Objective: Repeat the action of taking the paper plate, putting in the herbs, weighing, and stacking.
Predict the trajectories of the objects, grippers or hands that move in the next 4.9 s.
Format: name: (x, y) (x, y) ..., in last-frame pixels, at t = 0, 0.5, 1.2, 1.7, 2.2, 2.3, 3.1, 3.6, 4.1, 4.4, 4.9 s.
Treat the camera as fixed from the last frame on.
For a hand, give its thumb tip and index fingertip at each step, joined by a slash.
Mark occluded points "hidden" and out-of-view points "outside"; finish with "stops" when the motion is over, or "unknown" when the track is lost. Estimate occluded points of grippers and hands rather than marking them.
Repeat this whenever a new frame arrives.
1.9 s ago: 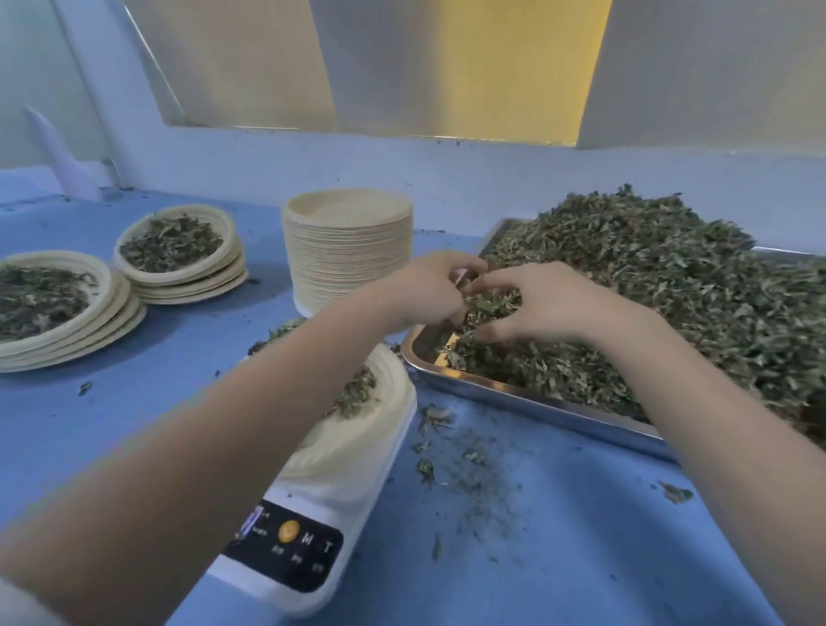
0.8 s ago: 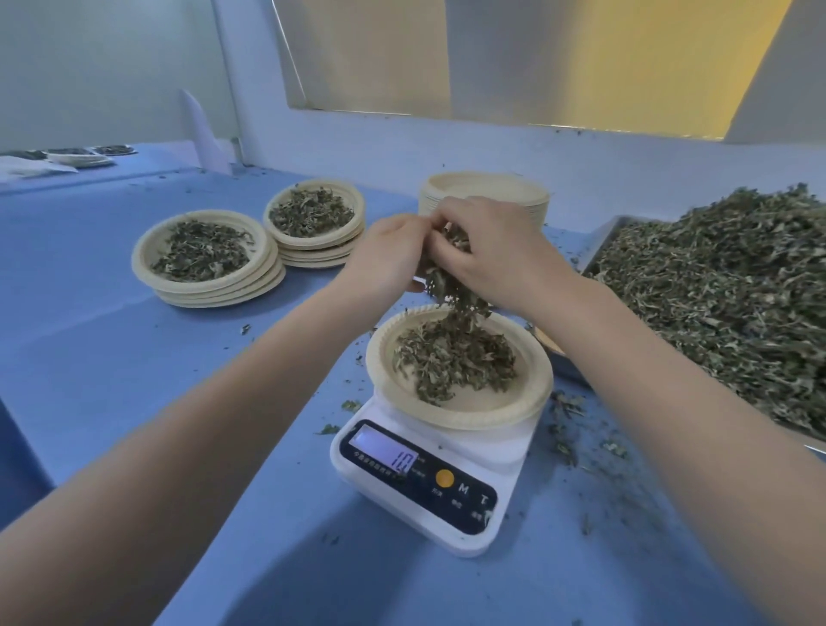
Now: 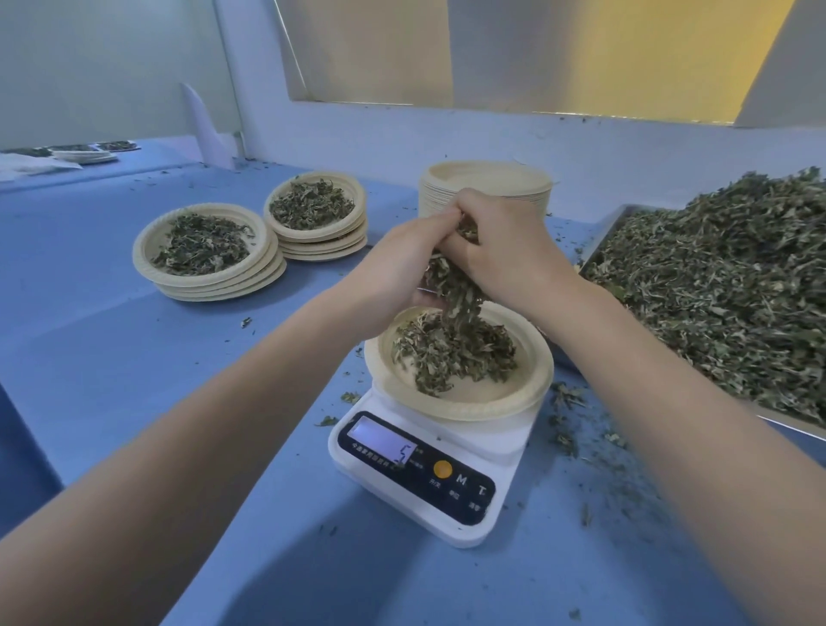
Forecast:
paper plate: (460, 359) (460, 359) (460, 359) (460, 359) (460, 359) (460, 359) (454, 354) (275, 315) (338, 297) (339, 288) (344, 285)
clump of dried herbs: (452, 271) (453, 259) (472, 247) (463, 258) (641, 254) (650, 276) hidden hidden hidden hidden hidden
left hand: (469, 218)/(485, 236) (462, 305)/(461, 297) (452, 288)/(470, 250) (452, 302)/(466, 269) (649, 281)/(651, 261) (653, 306)/(653, 278) (421, 291)/(398, 281) (219, 247)/(245, 276) (309, 283)/(297, 270) (317, 278)/(288, 272) (443, 151)/(432, 145)
right hand: (434, 223)/(439, 223) (448, 205)/(455, 234) (455, 212)/(462, 242) (427, 243)/(438, 268) (624, 258)/(618, 250) (633, 279)/(620, 269) (497, 434)/(470, 272) (291, 367)/(278, 253) (375, 319)/(383, 244) (408, 281)/(400, 262) (469, 152)/(449, 145)

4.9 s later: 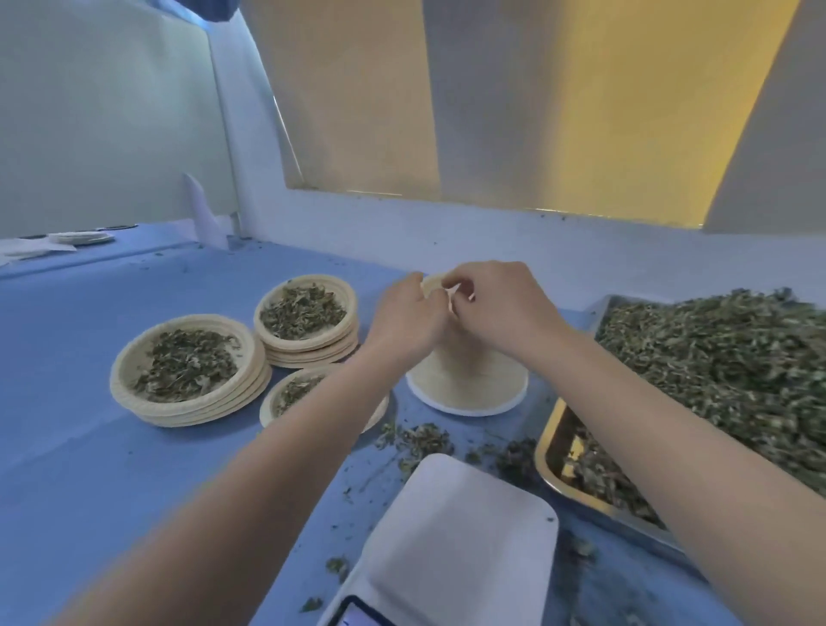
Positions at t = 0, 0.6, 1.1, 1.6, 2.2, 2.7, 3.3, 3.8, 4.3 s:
paper plate: (441, 283) (479, 293) (493, 300) (460, 515) (457, 532) (467, 538) stops
handful of dried herbs: hidden hidden hidden hidden hidden hidden (766, 523) (709, 489) (715, 456)
left hand: (434, 287)/(423, 274) (422, 296)/(420, 298) (423, 294)/(441, 254) (389, 518)/(375, 433) (342, 489)/(341, 465) (424, 465)/(412, 414) (678, 526)/(610, 451) (681, 530)/(668, 442) (673, 464)/(680, 408)
right hand: (459, 289)/(439, 278) (516, 292)/(545, 265) (548, 299)/(558, 259) (519, 522)/(529, 500) (504, 524)/(526, 443) (520, 491)/(524, 478) (779, 573)/(800, 497) (691, 546)/(659, 425) (679, 487)/(670, 411)

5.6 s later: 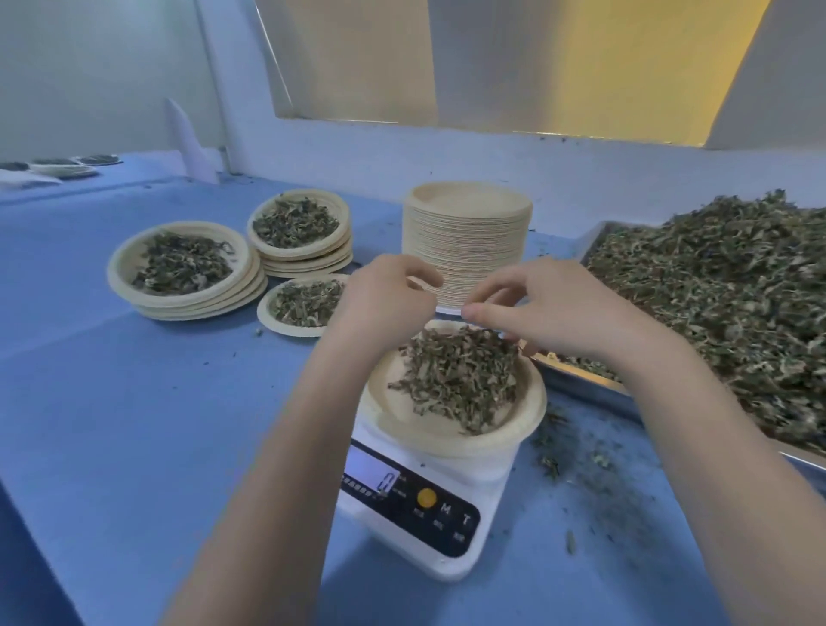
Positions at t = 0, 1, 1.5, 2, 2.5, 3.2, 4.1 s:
paper plate: (453, 390) (453, 390) (453, 390) (453, 390) (453, 390) (450, 389) (318, 290)
handful of dried herbs: (458, 374) (458, 374) (458, 374) (458, 374) (458, 374) (449, 376) (313, 282)
pinch of dried herbs: hidden (466, 355) (467, 291) (480, 293) (555, 280) hidden hidden
left hand: (418, 293)/(452, 276) (382, 309)/(402, 300) (385, 301)/(401, 292) (415, 307)/(422, 285) (415, 309)/(422, 285) (426, 330)/(413, 331) (288, 294)/(273, 285)
right hand: (455, 304)/(461, 310) (439, 369)/(429, 340) (460, 267)/(467, 244) (467, 280)/(458, 262) (543, 284)/(538, 264) (531, 475)/(471, 315) (371, 285)/(366, 276)

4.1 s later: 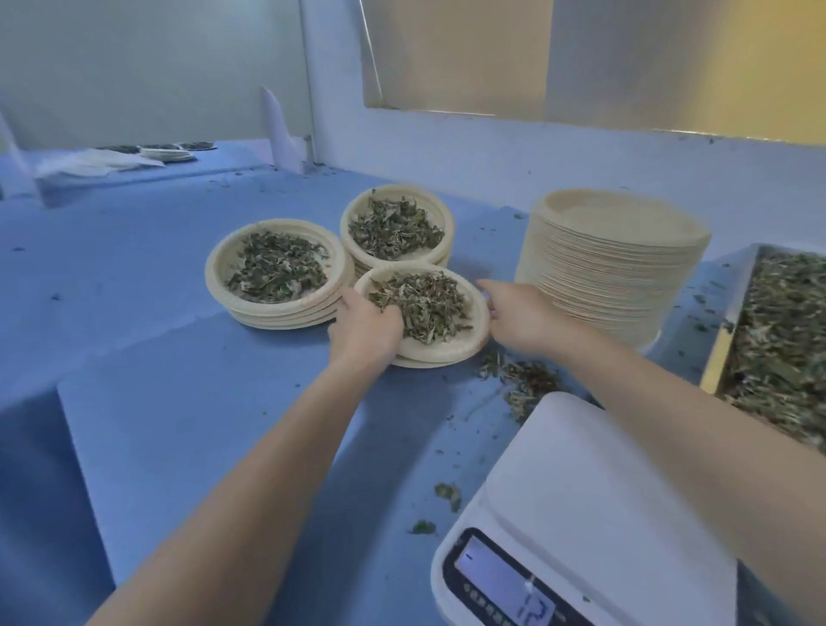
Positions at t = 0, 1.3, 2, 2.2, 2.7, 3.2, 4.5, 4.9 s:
paper plate: (621, 218) (635, 212) (716, 132) (779, 151) (627, 483) (631, 498) (644, 472) (644, 472)
left hand: (386, 310)/(367, 297) (557, 223)/(541, 232) (592, 146)/(567, 148) (605, 160)/(629, 177) (495, 445)/(508, 452) (543, 381)/(483, 335) outside/(803, 446) outside
right hand: (480, 309)/(471, 296) (688, 231)/(724, 217) (777, 154)/(791, 166) (816, 184)/outside (700, 458)/(699, 449) (724, 428)/(704, 386) outside outside

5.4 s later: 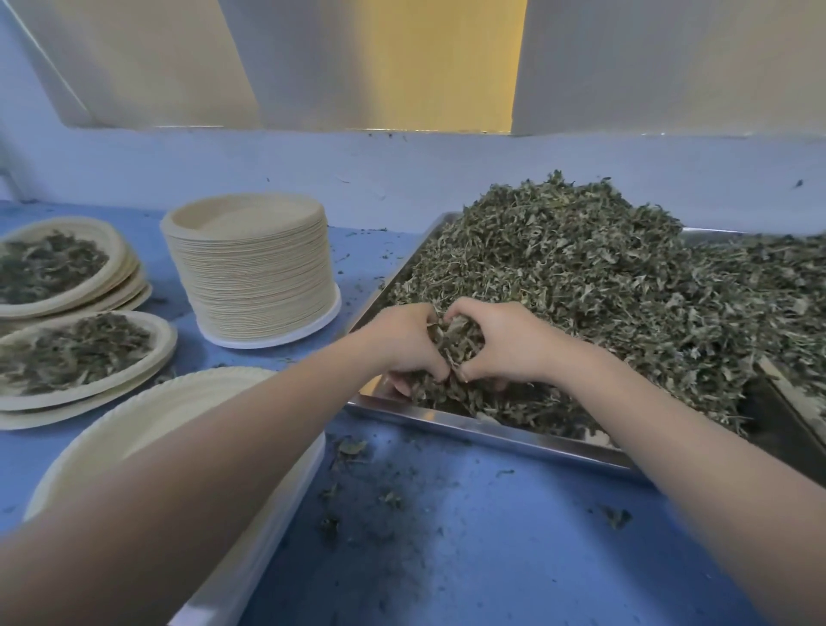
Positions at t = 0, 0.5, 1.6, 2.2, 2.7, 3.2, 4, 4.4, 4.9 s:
paper plate: (148, 419) (148, 419) (148, 419) (148, 419) (148, 419) (99, 422) (67, 357) (41, 353) (41, 353)
handful of dried herbs: (456, 342) (467, 299) (177, 450) (177, 450) (177, 450) (109, 400) (63, 346) (33, 345) (33, 345)
left hand: (440, 377)/(440, 327) (448, 325)/(454, 277) (132, 429)/(174, 322) (84, 378)/(88, 346) (85, 413)/(124, 362) (47, 349)/(73, 332) outside outside (191, 207)/(164, 174)
right hand: (455, 375)/(438, 317) (458, 330)/(440, 276) (168, 441)/(138, 372) (141, 381)/(127, 370) (99, 508)/(147, 342) (168, 511)/(148, 308) (163, 349)/(149, 313) (125, 294)/(87, 255) (291, 218)/(295, 209)

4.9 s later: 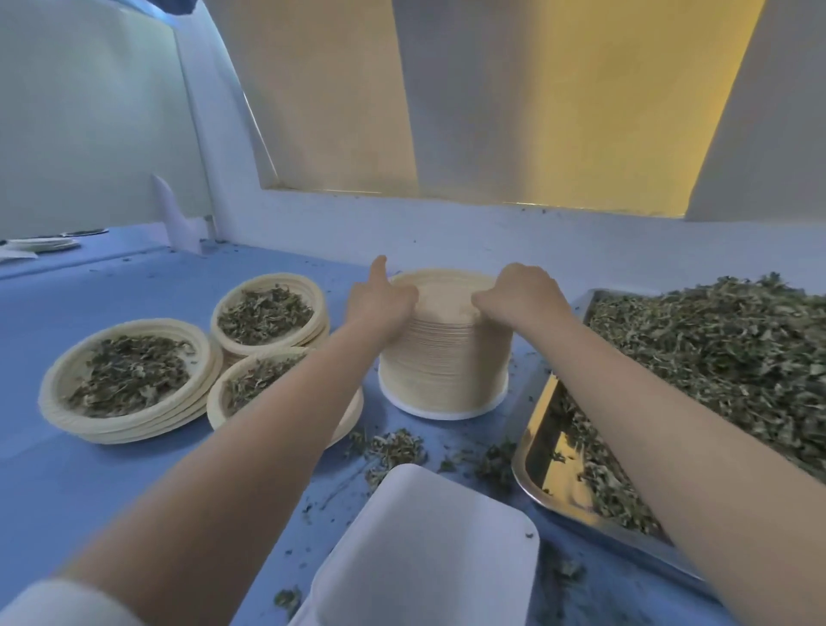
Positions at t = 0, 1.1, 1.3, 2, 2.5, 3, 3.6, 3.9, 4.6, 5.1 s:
paper plate: (445, 294) (452, 439) (431, 545) (420, 565) (407, 528) stops
handful of dried herbs: hidden hidden hidden hidden hidden (677, 487) (652, 486) (642, 486) (639, 482) (643, 410)
left hand: (407, 286)/(383, 253) (352, 422)/(370, 404) (340, 531)/(378, 457) (283, 481)/(294, 458) (291, 495)/(288, 454) (621, 462)/(623, 456) (623, 494)/(588, 369) (624, 505)/(608, 433) (624, 527)/(617, 441) (628, 454)/(634, 401)
right hand: (490, 302)/(504, 298) (538, 406)/(545, 428) (512, 514)/(501, 453) (493, 478)/(489, 414) (494, 477)/(484, 415) (686, 527)/(681, 440) (590, 446)/(580, 408) (623, 439)/(597, 446) (666, 550)/(615, 427) (633, 459)/(638, 435)

